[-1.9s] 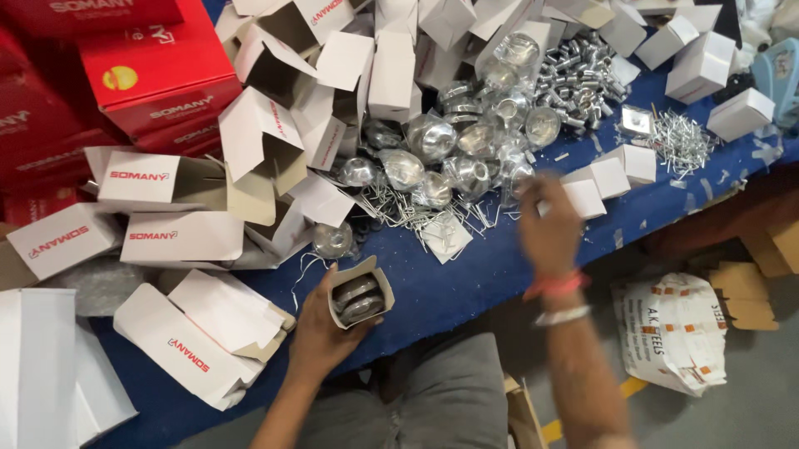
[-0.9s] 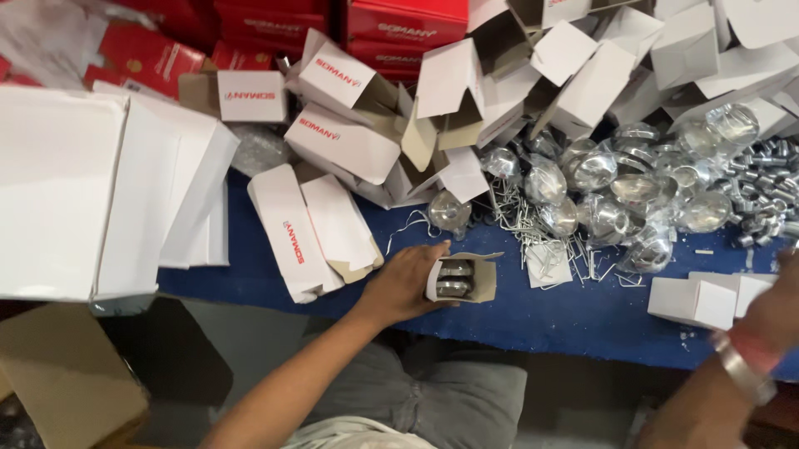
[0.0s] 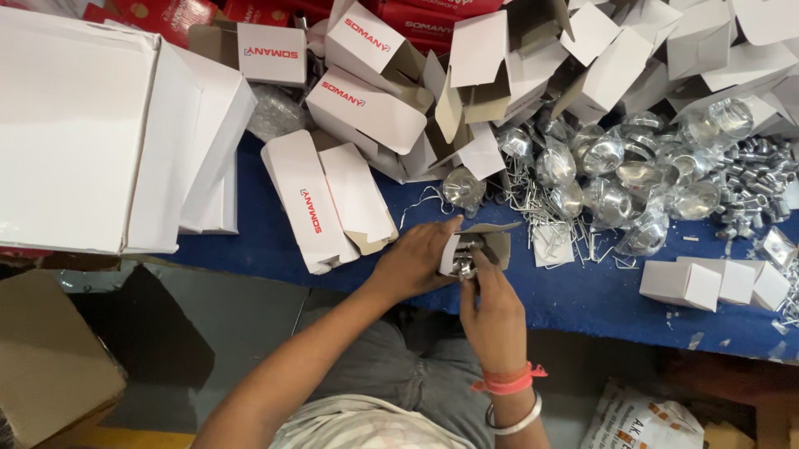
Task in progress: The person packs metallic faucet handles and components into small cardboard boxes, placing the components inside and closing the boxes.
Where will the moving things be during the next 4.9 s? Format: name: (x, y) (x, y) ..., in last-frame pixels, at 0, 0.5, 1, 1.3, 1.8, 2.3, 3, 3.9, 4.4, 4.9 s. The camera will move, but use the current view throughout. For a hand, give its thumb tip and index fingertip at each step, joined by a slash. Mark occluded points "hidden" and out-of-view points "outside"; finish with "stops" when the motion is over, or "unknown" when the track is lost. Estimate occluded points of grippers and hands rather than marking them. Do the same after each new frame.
small white cardboard box: (476, 252) (472, 249) (468, 254) (469, 256) (459, 259) (459, 259) (471, 255) stops
left hand: (461, 277)/(458, 216) (459, 274)/(456, 215) (465, 282)/(462, 218) (472, 281)/(462, 219) (467, 282)/(458, 224) (465, 280)/(461, 224) (462, 279)/(458, 220) (454, 282)/(460, 222) (461, 288)/(461, 223) (473, 266)/(464, 227)
right hand: (464, 278)/(476, 251) (457, 262)/(470, 265) (507, 277)/(510, 266) (585, 311)/(590, 299) (609, 308)/(621, 294) (720, 217)/(744, 202) (703, 276)/(718, 268) (490, 281)/(483, 263) (481, 282)/(474, 271) (541, 262)/(541, 245)

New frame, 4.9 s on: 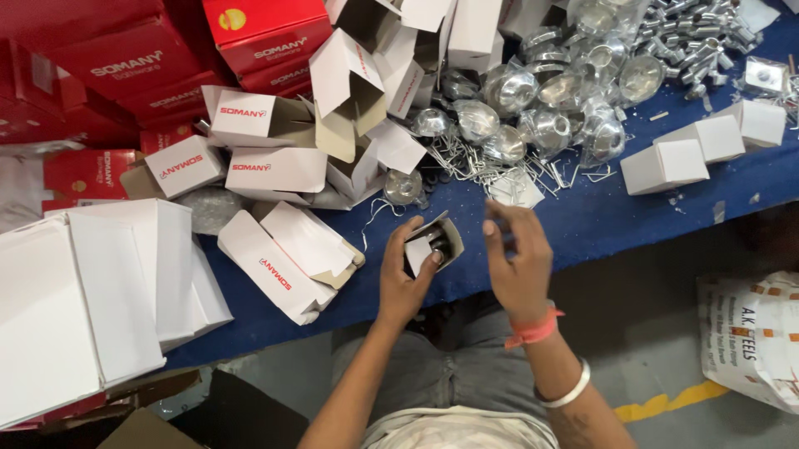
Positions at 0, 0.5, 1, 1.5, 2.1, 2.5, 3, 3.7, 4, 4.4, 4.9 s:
small white cardboard box: (432, 246) (429, 243) (440, 243) (442, 251) (437, 251) (433, 249) (429, 252) (490, 251) outside outside outside
left hand: (436, 255)/(416, 223) (430, 251)/(414, 220) (446, 247)/(442, 236) (432, 272)/(442, 244) (432, 285)/(437, 254) (428, 279)/(439, 259) (435, 286)/(435, 265) (474, 285)/(473, 267) (465, 278)/(462, 260) stops
right hand: (485, 226)/(482, 209) (441, 241)/(441, 225) (444, 245)/(444, 217) (458, 249)/(449, 223) (452, 270)/(450, 249) (447, 270)/(446, 256) (463, 276)/(444, 261) (473, 275)/(514, 255) (795, 171)/outside (782, 134)/outside (787, 130)/outside

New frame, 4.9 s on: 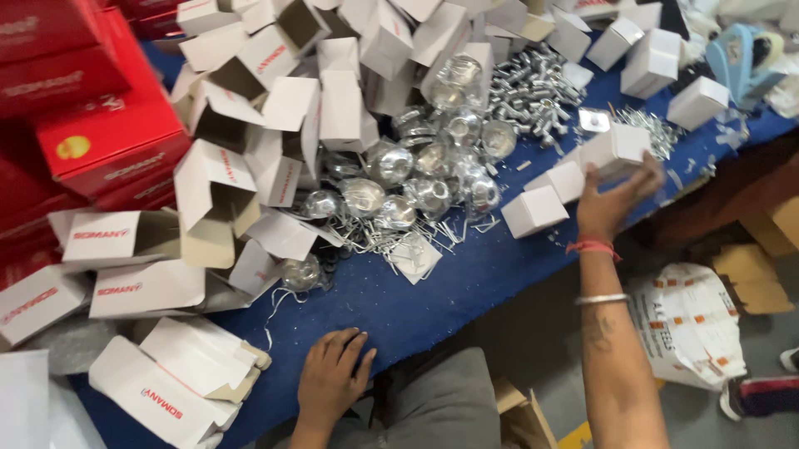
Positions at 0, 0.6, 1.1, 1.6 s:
plastic-wrapped round chrome flange: (497, 138) (462, 199) (422, 269) (343, 311)
left hand: (370, 350)/(361, 335) (373, 360)/(360, 339) (371, 352)/(346, 316) (335, 316)/(328, 303)
right hand: (593, 168)/(648, 153) (496, 165)/(501, 125) (421, 256)/(412, 244) (464, 203)/(481, 168)

